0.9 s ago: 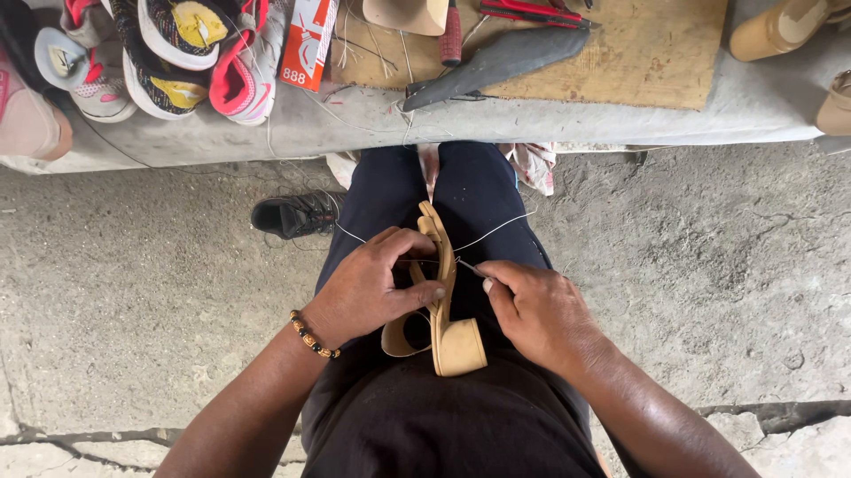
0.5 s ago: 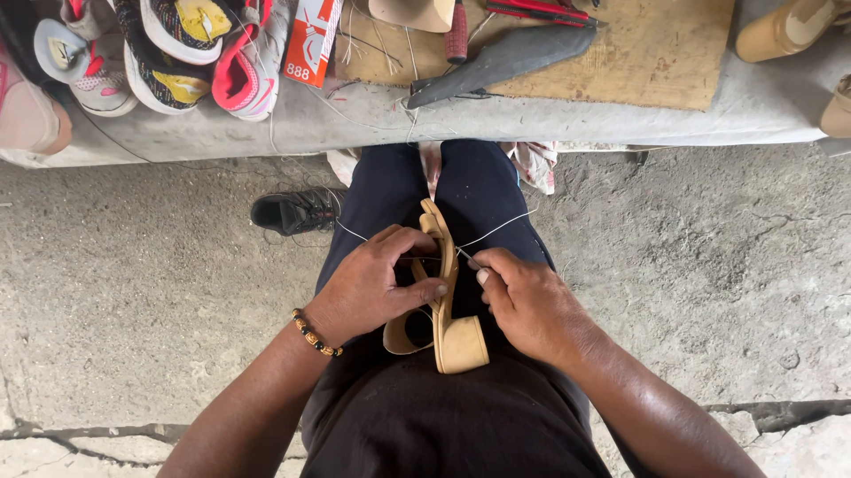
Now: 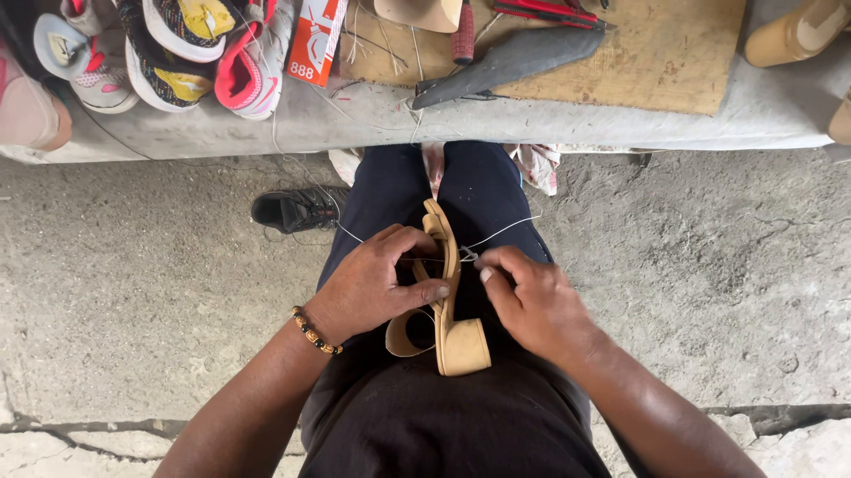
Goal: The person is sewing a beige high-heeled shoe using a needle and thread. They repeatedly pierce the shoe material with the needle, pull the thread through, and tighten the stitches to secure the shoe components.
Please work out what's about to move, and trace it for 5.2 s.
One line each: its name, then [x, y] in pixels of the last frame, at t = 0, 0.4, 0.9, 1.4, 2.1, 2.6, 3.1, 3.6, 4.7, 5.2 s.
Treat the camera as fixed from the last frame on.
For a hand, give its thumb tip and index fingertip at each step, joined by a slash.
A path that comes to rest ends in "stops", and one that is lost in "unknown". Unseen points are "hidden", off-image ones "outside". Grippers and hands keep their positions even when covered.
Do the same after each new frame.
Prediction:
metal sewing awl needle: [476, 260] [477, 264] [479, 263] [484, 256] [500, 259] [504, 290] [483, 277] [483, 259] [577, 271] [480, 263]
left hand: [452, 286]/[437, 247] [448, 289]/[424, 247] [449, 289]/[425, 248] [451, 291]/[425, 248] [449, 288]/[427, 248] [450, 289]/[425, 246] [451, 285]/[426, 247] [451, 284]/[426, 246] [449, 291]/[423, 249] [413, 261]/[395, 267]
right hand: [483, 271]/[476, 261] [502, 266]/[487, 261] [496, 271]/[482, 262] [502, 265]/[490, 256] [514, 267]/[503, 257] [528, 300]/[522, 303] [500, 284]/[486, 277] [502, 267]/[490, 258] [593, 293]/[550, 274] [478, 273]/[483, 267]

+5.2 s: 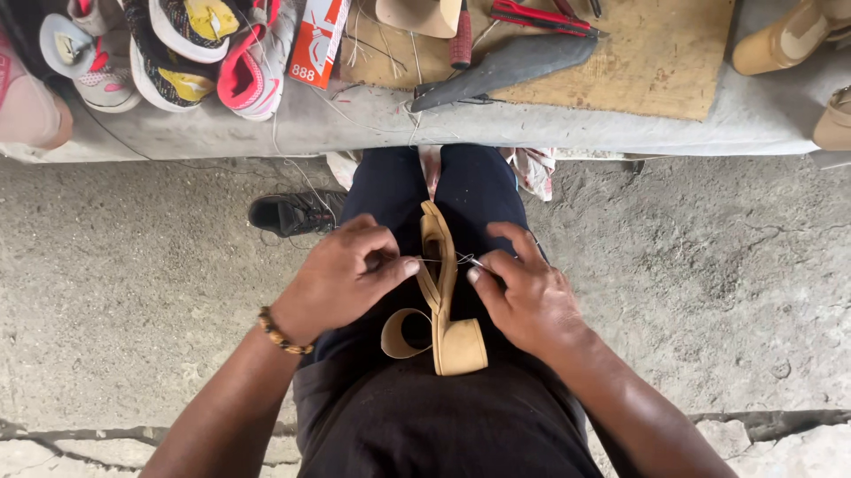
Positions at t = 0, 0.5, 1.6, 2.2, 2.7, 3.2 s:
metal sewing awl needle: [477, 264] [469, 255] [508, 272] [481, 284] stops
white sewing thread: [461, 260] [462, 260] [473, 261] [475, 259] stops
left hand: [411, 261]/[393, 268] [421, 270]/[417, 259] [424, 286]/[420, 274] [438, 293]/[426, 273] [446, 295]/[431, 272] [455, 302]/[454, 272]
right hand: [475, 274]/[480, 269] [433, 284]/[474, 270] [534, 305]/[509, 271] [507, 308]/[487, 279] [510, 305]/[489, 279] [520, 300]/[486, 282]

